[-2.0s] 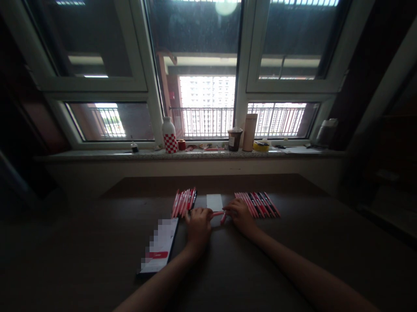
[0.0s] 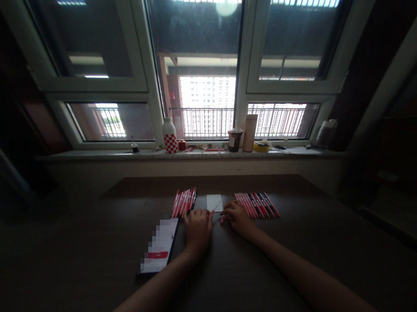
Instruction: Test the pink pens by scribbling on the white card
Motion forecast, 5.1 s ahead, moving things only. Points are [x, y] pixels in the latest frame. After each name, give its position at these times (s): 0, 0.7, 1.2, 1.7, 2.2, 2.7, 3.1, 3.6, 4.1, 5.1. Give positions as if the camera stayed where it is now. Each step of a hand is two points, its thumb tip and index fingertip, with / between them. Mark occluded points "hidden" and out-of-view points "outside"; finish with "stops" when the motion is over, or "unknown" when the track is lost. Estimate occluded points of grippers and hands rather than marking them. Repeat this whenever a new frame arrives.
short pink pen barrel section: [223, 220] [226, 207] [227, 206] [227, 207] [223, 210] [222, 212] hidden hidden hidden hidden
right hand: [226, 216]/[221, 216] [226, 208]/[224, 207] [229, 205]/[227, 204] [231, 207]/[226, 206] [227, 210]/[222, 208] [225, 211]/[220, 210] stops

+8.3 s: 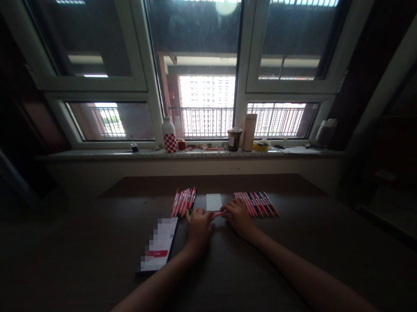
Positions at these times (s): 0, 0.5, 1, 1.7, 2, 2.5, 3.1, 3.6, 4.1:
pink pen: [218, 213] [218, 212] [218, 214] [221, 210] [223, 209] [221, 208] [234, 206] stops
right hand: [222, 213]/[221, 212] [221, 214]/[220, 210] [221, 214]/[219, 213] [222, 210]/[223, 202] [223, 209]/[229, 194] [226, 203]/[226, 203] [244, 190]/[236, 200] [244, 194]/[241, 202] [246, 192]/[241, 202]

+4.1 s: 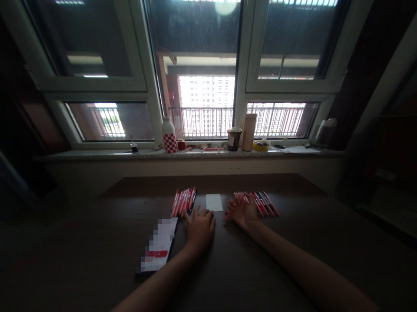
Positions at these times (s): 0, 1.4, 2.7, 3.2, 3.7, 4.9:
pink pen: [233, 209] [231, 203] [230, 202] [230, 203] [231, 203] [233, 200]
white card: [214, 203] [217, 217] [219, 219] [219, 219] [220, 219] [218, 216]
right hand: [245, 192]/[241, 202] [228, 202]/[224, 200] [223, 208]/[222, 210] [223, 208]/[222, 210] [225, 207]/[224, 209] [227, 202]/[224, 206]

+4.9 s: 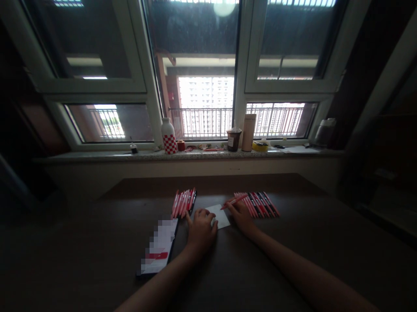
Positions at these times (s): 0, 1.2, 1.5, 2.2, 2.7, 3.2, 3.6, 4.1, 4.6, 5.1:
pink pen: [233, 201] [230, 201] [229, 202] [229, 197] [218, 206] [217, 213] [218, 213] [229, 200] [235, 201] [235, 201]
white card: [218, 217] [215, 207] stops
left hand: [216, 221]/[216, 218] [217, 222]/[217, 216] [217, 222]/[216, 214] [214, 218]/[213, 208] [211, 214]/[210, 199] [210, 214]/[213, 212] [209, 215]/[211, 212] [208, 219]/[211, 204] [210, 219]/[212, 207] [210, 220]/[212, 208]
right hand: [228, 202]/[225, 206] [227, 208]/[238, 186] [227, 208]/[237, 186] [226, 206]/[228, 195] [230, 208]/[222, 205] [225, 213]/[219, 209] [226, 213]/[223, 213] [234, 204]/[233, 204] stops

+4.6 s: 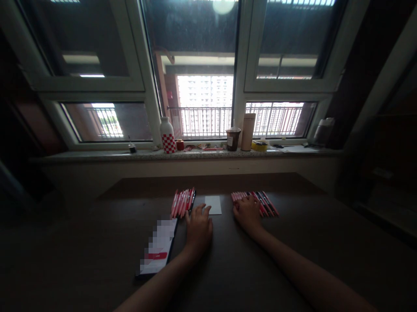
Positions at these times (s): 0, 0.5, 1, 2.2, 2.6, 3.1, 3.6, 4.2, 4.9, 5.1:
black pen: [193, 199] [193, 199] [193, 199] [193, 199] [193, 199] [196, 200] [198, 201] [204, 203] [201, 204] [199, 203]
left hand: [209, 219]/[211, 206] [209, 219]/[211, 207] [209, 220]/[212, 208] [211, 220]/[205, 209] [211, 219]/[200, 208] [211, 219]/[204, 209] [211, 219]/[202, 209] [211, 220]/[206, 211] [203, 217]/[203, 214] [203, 216]/[203, 212]
right hand: [236, 206]/[236, 204] [235, 206]/[235, 204] [235, 206]/[235, 205] [229, 210]/[226, 206] [223, 215]/[219, 211] [222, 216]/[218, 211] [221, 216]/[217, 212] [221, 216]/[216, 212] [221, 216]/[217, 210] [221, 216]/[217, 208]

